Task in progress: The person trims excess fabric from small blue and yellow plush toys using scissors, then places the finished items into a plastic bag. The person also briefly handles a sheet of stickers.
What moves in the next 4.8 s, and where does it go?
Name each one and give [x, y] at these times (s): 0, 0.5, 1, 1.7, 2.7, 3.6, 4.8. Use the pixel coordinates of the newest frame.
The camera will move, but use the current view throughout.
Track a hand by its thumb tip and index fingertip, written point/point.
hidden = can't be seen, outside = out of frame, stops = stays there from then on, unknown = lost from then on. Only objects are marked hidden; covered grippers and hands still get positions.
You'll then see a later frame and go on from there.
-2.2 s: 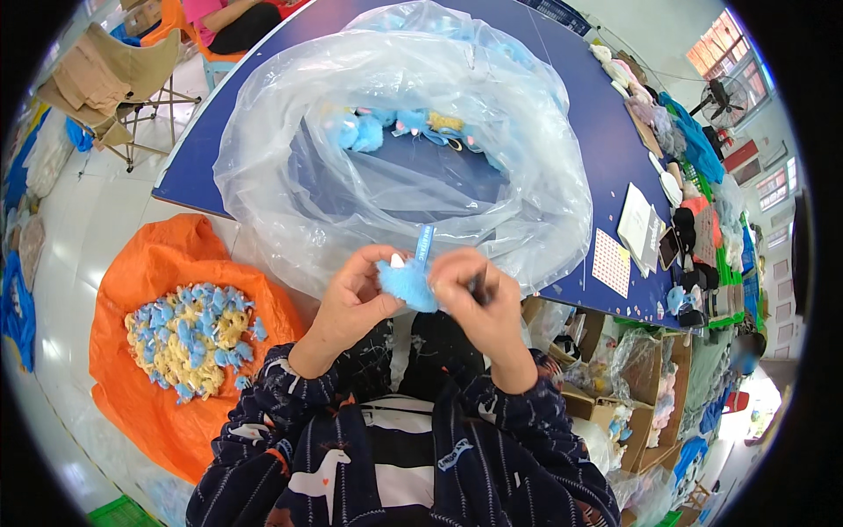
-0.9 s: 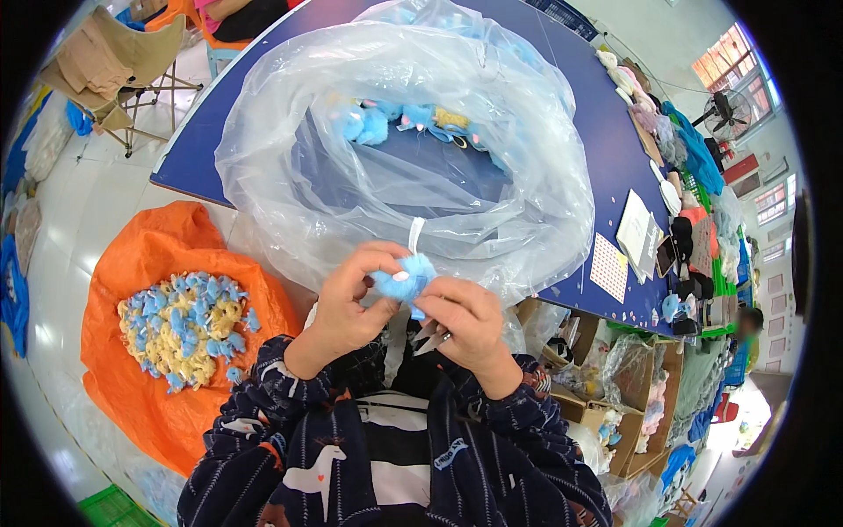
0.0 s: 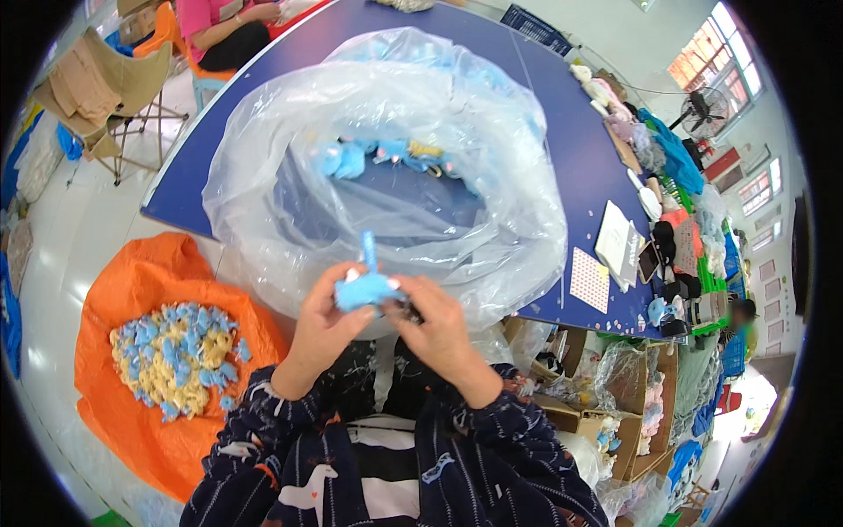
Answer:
small dark thread snips: [410, 311] [444, 179] [449, 208] [456, 269] [412, 308] [415, 295] [420, 293]
small blue plush toy: hidden hidden hidden [383, 271] [375, 300] [358, 286] [371, 287]
left hand: [369, 307]/[361, 271] [165, 314]/[136, 286] [363, 346]/[365, 317] [383, 297]/[372, 255] [347, 290]/[368, 272] [341, 277]/[358, 252] [376, 304]/[370, 261]
right hand: [393, 310]/[392, 278] [449, 191]/[453, 179] [450, 169]/[450, 160] [415, 272]/[417, 268] [381, 317]/[387, 282] [380, 311]/[382, 285] [394, 298]/[401, 285]

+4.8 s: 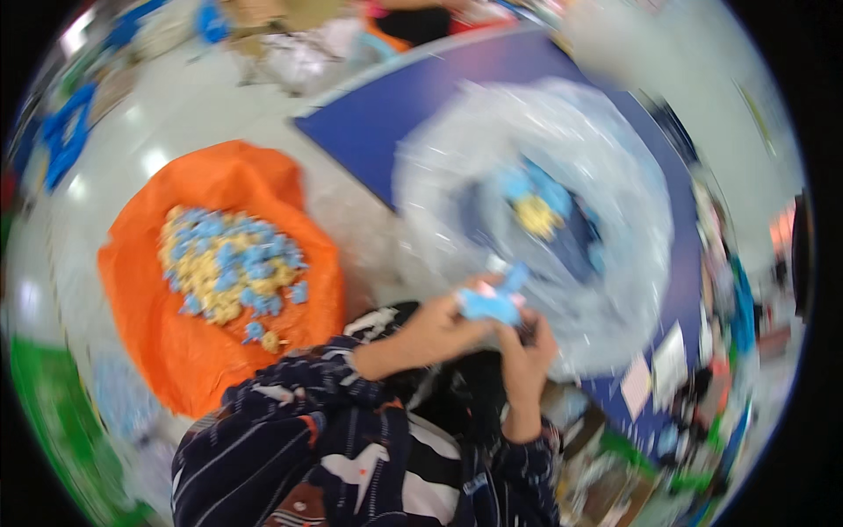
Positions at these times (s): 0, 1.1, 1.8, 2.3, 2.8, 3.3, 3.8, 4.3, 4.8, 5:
small dark thread snips: [526, 329] [601, 242] [596, 285] [529, 345] [519, 347] [507, 356] [509, 345] [541, 335] [545, 295] [557, 233]
small blue plush toy: [595, 257] hidden [550, 271] [485, 322] [480, 314] [484, 311] [464, 309] [474, 304] [398, 312] [299, 248]
left hand: [494, 322]/[503, 282] [474, 334]/[494, 306] [480, 304]/[489, 282] [482, 340]/[494, 289] [467, 322]/[476, 287] [466, 318]/[477, 289] [452, 309]/[458, 280] [459, 313]/[469, 286] [386, 320]/[410, 298] [295, 268]/[300, 229]
right hand: [502, 324]/[512, 315] [599, 254]/[610, 238] [576, 274]/[573, 274] [507, 336]/[513, 326] [492, 341]/[502, 327] [479, 341]/[506, 322] [487, 329]/[488, 322] [515, 320]/[524, 306] [524, 288]/[531, 277] [548, 237]/[555, 234]

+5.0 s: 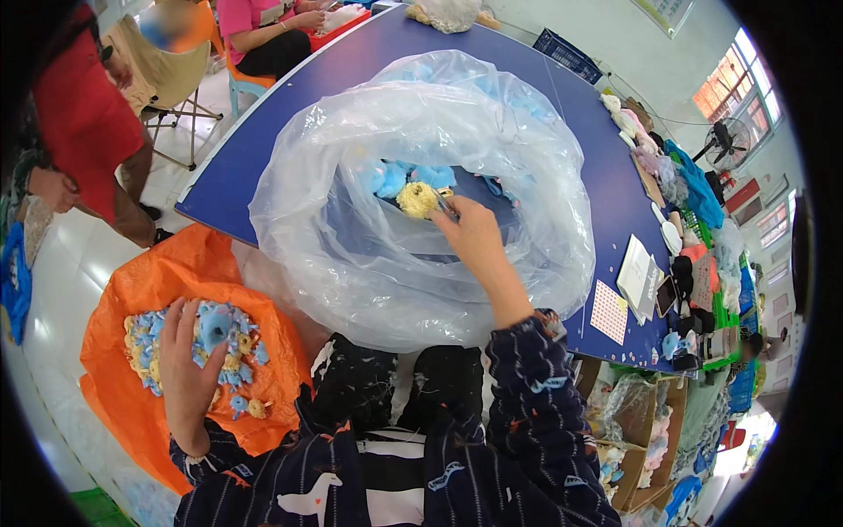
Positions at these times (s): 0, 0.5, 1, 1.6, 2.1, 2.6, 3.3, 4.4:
small dark thread snips: [447, 207] [458, 296] [448, 337] [446, 342] [450, 344] [446, 341] [444, 329] [413, 229]
fluffy yellow plush toy: [418, 200] [402, 268] [397, 311] [413, 323] [395, 332] [396, 318] [374, 307] [189, 320]
left hand: [218, 344]/[205, 310] [384, 297]/[387, 259] [395, 330]/[386, 283] [397, 329]/[404, 305] [394, 331]/[391, 314] [397, 334]/[386, 290] [360, 310]/[382, 304] [185, 345]/[206, 334]
right hand: [438, 216]/[446, 208] [436, 301]/[439, 277] [417, 341]/[430, 321] [423, 336]/[436, 324] [418, 340]/[431, 334] [420, 339]/[426, 329] [423, 328]/[417, 331] [408, 234]/[411, 206]

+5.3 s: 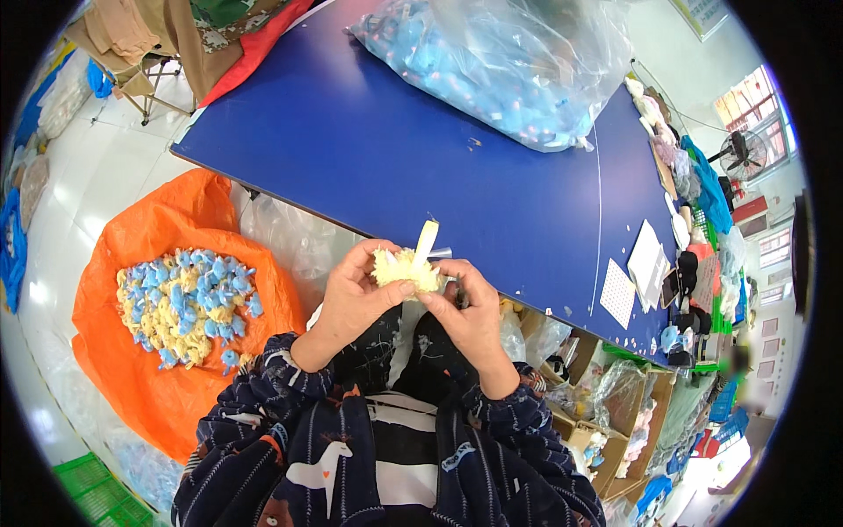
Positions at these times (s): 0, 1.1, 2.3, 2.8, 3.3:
small dark thread snips: [457, 292] [465, 304] [468, 324] [443, 313] [427, 310]
fluffy yellow plush toy: [406, 271] [425, 300] [440, 302] [427, 288] [430, 294]
left hand: [408, 287]/[399, 250] [399, 292]/[400, 265] [403, 287]/[417, 266] [390, 275]/[405, 258] [403, 285]/[410, 261]
right hand: [420, 295]/[436, 268] [433, 300]/[440, 297] [443, 332]/[443, 334] [435, 321]/[453, 285] [424, 324]/[438, 295]

